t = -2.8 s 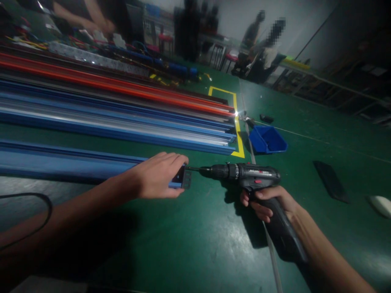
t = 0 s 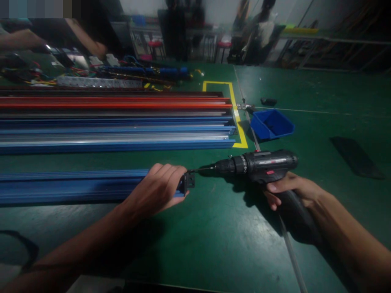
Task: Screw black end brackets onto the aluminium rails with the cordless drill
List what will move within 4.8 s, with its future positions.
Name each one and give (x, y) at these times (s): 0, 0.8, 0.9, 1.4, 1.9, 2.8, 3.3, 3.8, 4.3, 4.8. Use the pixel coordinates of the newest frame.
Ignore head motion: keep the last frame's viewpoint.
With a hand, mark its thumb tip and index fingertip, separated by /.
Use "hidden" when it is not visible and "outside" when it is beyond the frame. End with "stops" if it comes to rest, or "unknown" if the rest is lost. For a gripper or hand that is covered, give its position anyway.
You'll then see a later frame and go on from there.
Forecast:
blue aluminium rail with black end bracket: (93, 186) (82, 190) (83, 190) (86, 189) (91, 185) (104, 181) (107, 180) (106, 181) (96, 183) (94, 185)
left hand: (187, 190)/(185, 174) (188, 191)/(184, 177) (188, 192)/(184, 178) (189, 193)/(185, 181) stops
right hand: (269, 187)/(265, 190) (266, 187)/(252, 189) (267, 188)/(253, 192) (282, 191)/(258, 197) (274, 188)/(256, 193) (273, 192)/(265, 197) (276, 193)/(263, 195) stops

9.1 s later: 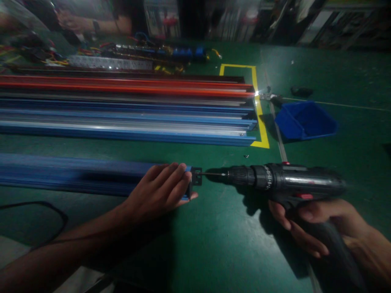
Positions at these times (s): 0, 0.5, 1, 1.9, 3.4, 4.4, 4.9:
black cordless drill: (301, 191) (300, 191) (299, 190) (296, 190) (294, 187) stops
blue aluminium rail with black end bracket: (97, 176) (98, 175) (98, 175) (95, 176) (88, 177) stops
right hand: (305, 214)/(284, 213) (305, 214)/(284, 214) (305, 214)/(285, 214) (301, 211)/(281, 213) (297, 207)/(281, 212) (297, 207)/(282, 211) (295, 205)/(279, 209)

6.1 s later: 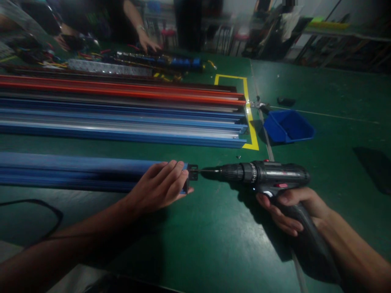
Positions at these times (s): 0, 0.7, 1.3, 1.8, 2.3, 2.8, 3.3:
black cordless drill: (279, 181) (268, 166) (266, 167) stops
blue aluminium rail with black end bracket: (95, 173) (82, 163) (67, 166) (53, 167) (61, 166) (64, 167) (71, 167)
left hand: (191, 187)/(187, 176) (189, 174)/(184, 155) stops
right hand: (280, 200)/(267, 202) (269, 181)/(255, 183) (266, 184)/(251, 184) stops

